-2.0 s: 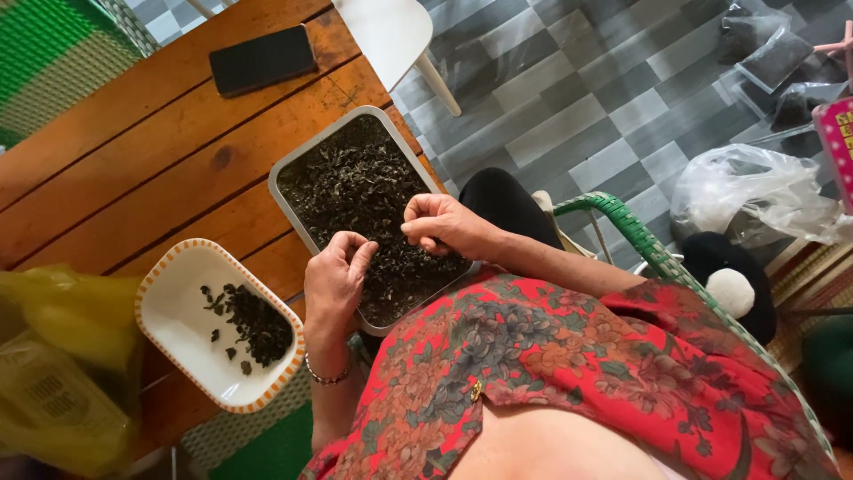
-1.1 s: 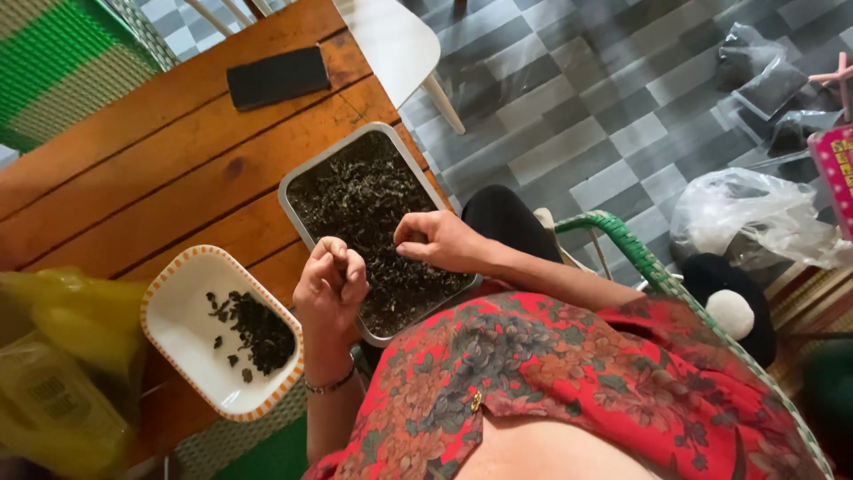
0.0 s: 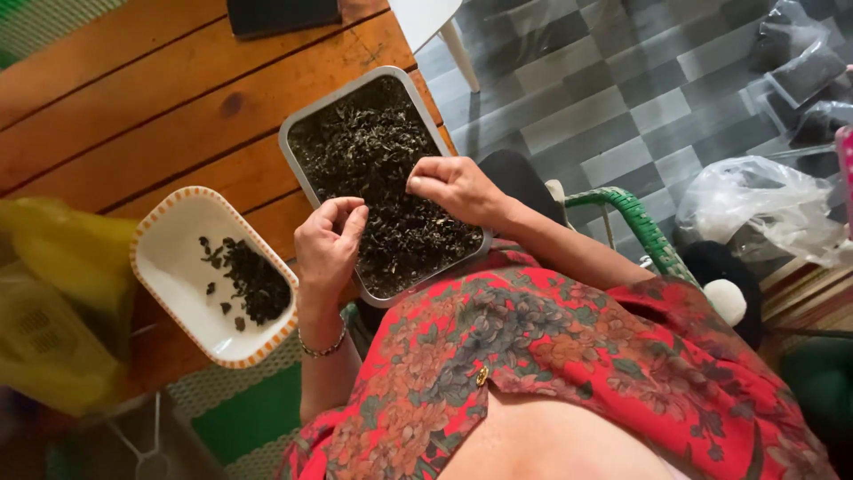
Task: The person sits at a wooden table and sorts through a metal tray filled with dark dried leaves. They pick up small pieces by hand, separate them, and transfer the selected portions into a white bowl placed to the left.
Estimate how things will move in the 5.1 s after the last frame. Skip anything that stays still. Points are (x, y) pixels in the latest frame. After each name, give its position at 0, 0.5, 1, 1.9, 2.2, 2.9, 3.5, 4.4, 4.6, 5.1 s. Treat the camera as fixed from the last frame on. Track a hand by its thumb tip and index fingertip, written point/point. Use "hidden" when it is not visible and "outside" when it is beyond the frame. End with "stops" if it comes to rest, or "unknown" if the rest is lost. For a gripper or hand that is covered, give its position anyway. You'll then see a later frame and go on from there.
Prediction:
left hand: (365, 209)/(363, 203) (371, 215)/(363, 202) (372, 216)/(369, 213) (376, 205)/(376, 204) (352, 195)/(356, 202) (340, 201)/(344, 198) (375, 208)/(374, 204) (365, 198)/(355, 187) (376, 196)/(362, 179) (378, 193)/(368, 182)
right hand: (407, 182)/(410, 190) (416, 180)/(416, 178) (419, 172)/(421, 184) (413, 217)/(414, 203) (410, 217)/(411, 206) (414, 219)/(414, 206) (401, 198)/(408, 190) (401, 170)/(408, 166) (403, 171)/(400, 160) (405, 186)/(412, 171)

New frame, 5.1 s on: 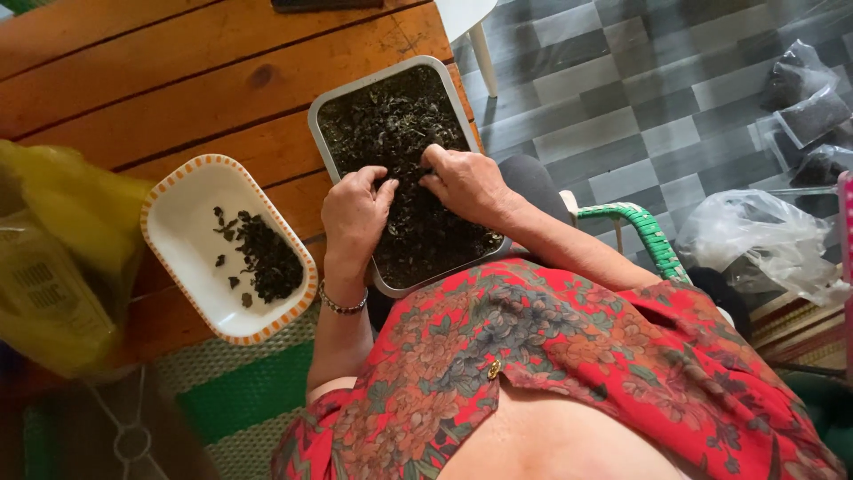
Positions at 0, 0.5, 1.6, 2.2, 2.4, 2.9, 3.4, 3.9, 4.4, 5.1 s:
left hand: (395, 183)/(385, 170) (398, 184)/(389, 173) (377, 180)/(380, 178) (389, 189)/(397, 184) (394, 187)/(398, 179) (404, 196)/(405, 182) (414, 203)/(413, 181) (398, 188)/(393, 175) (373, 176)/(364, 163) (387, 145)/(382, 143)
right hand: (423, 179)/(431, 164) (425, 176)/(432, 168) (437, 159)/(434, 172) (433, 190)/(427, 174) (433, 188)/(438, 184) (436, 191)/(436, 182) (415, 190)/(415, 182) (441, 126)/(439, 135) (434, 118)/(426, 125) (417, 143)/(415, 139)

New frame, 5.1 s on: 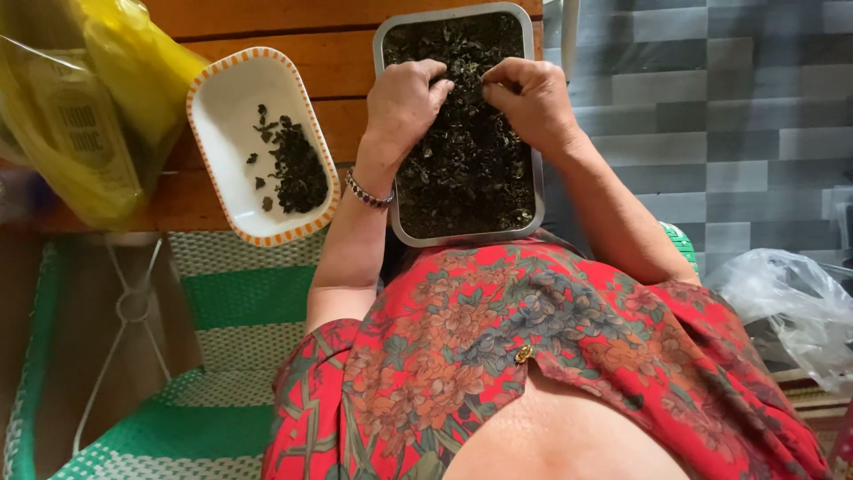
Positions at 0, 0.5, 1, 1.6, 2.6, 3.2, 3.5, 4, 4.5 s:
left hand: (451, 83)/(446, 80) (451, 88)/(448, 82) (487, 101)/(487, 95) (394, 62)/(403, 91) (470, 63)/(449, 50) (442, 48)/(446, 48) (409, 64)/(412, 69) (419, 99)/(426, 91) (435, 96)/(450, 101)
right hand: (484, 90)/(483, 84) (482, 105)/(485, 100) (482, 107)/(489, 107) (466, 103)/(470, 89) (501, 119)/(503, 107) (525, 79)/(515, 105) (489, 95)/(490, 93) (483, 104)/(481, 92) (524, 78)/(507, 110)

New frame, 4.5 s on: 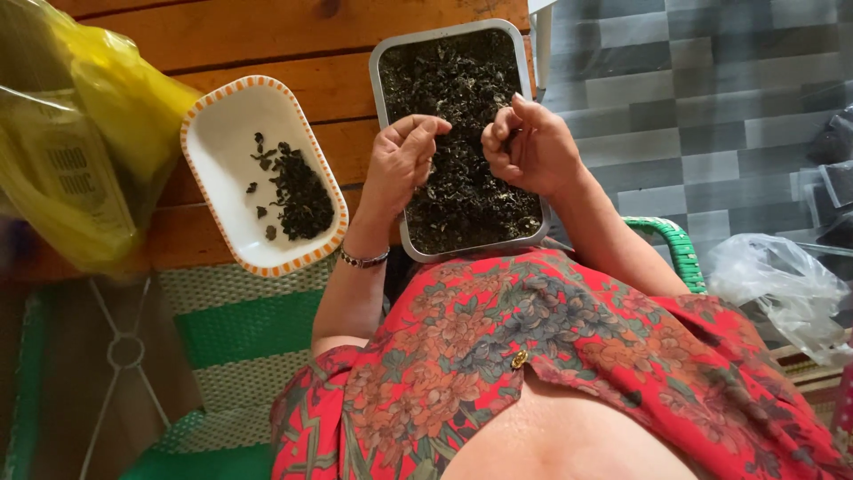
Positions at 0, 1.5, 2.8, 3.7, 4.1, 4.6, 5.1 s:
left hand: (432, 121)/(447, 125) (208, 160)/(178, 139) (342, 130)/(326, 112) (455, 161)/(448, 140) (445, 134)/(445, 126) (430, 104)/(432, 102) (438, 109)/(434, 97)
right hand: (516, 99)/(502, 131) (303, 144)/(290, 91) (473, 138)/(475, 114) (478, 136)/(481, 132) (518, 105)/(506, 106) (510, 120)/(495, 108) (471, 147)/(473, 133)

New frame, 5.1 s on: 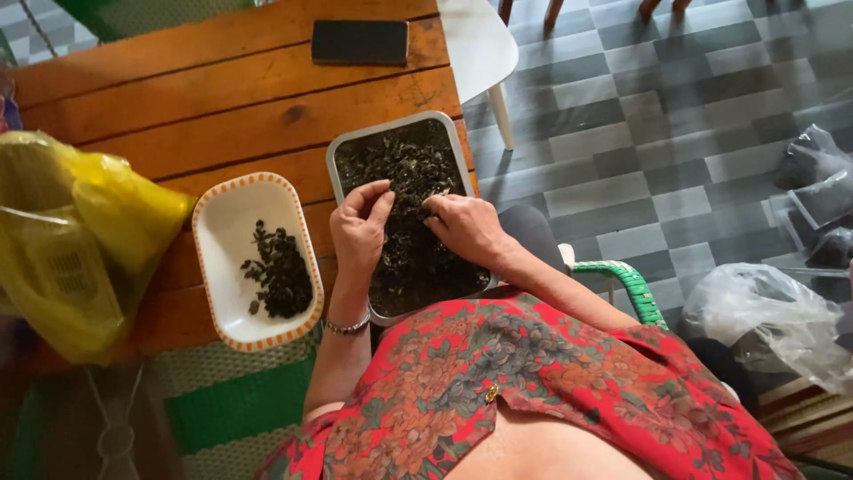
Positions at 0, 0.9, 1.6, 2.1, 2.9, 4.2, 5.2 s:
left hand: (391, 194)/(387, 184) (373, 204)/(379, 192) (388, 214)/(393, 201) (403, 218)/(397, 202) (399, 220)/(392, 205) (402, 224)/(392, 214) (415, 217)/(404, 219)
right hand: (427, 221)/(427, 208) (428, 206)/(426, 208) (431, 209)/(420, 204) (419, 227)/(422, 214) (421, 231)/(425, 223) (415, 215)/(419, 215) (420, 213)/(432, 226)

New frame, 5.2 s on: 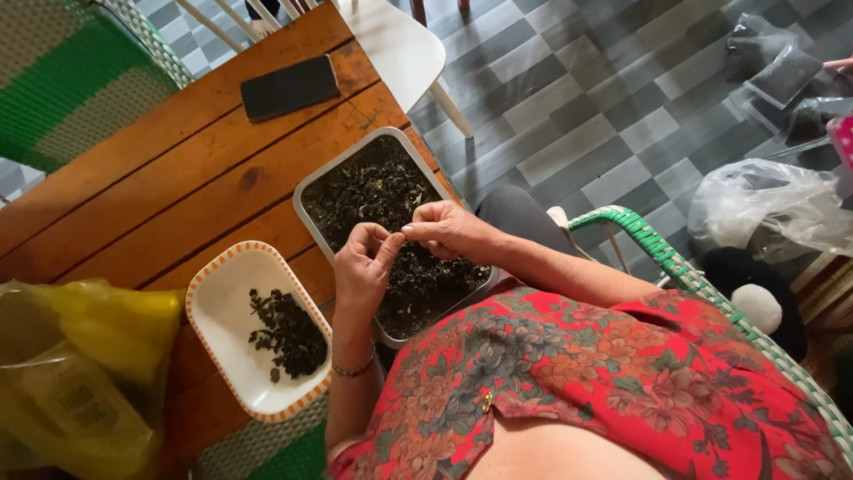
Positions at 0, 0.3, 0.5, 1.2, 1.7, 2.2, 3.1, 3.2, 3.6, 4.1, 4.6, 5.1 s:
left hand: (399, 234)/(389, 240) (373, 230)/(374, 238) (355, 232)/(359, 235) (389, 253)/(380, 240) (390, 255)/(381, 245) (395, 256)/(377, 249) (388, 242)/(383, 244) (383, 238)/(377, 241) (356, 233)/(357, 237) (361, 241)/(356, 235) (399, 250)/(387, 238) (389, 249)/(380, 241)
right hand: (403, 228)/(419, 236) (407, 232)/(414, 227) (414, 233)/(405, 229) (412, 243)/(416, 236) (400, 233)/(405, 226) (401, 231)/(401, 231) (401, 231)/(399, 229) (398, 224)/(403, 232) (402, 211)/(413, 229) (416, 237)/(416, 225) (410, 236)/(415, 227) (402, 217)/(408, 225)

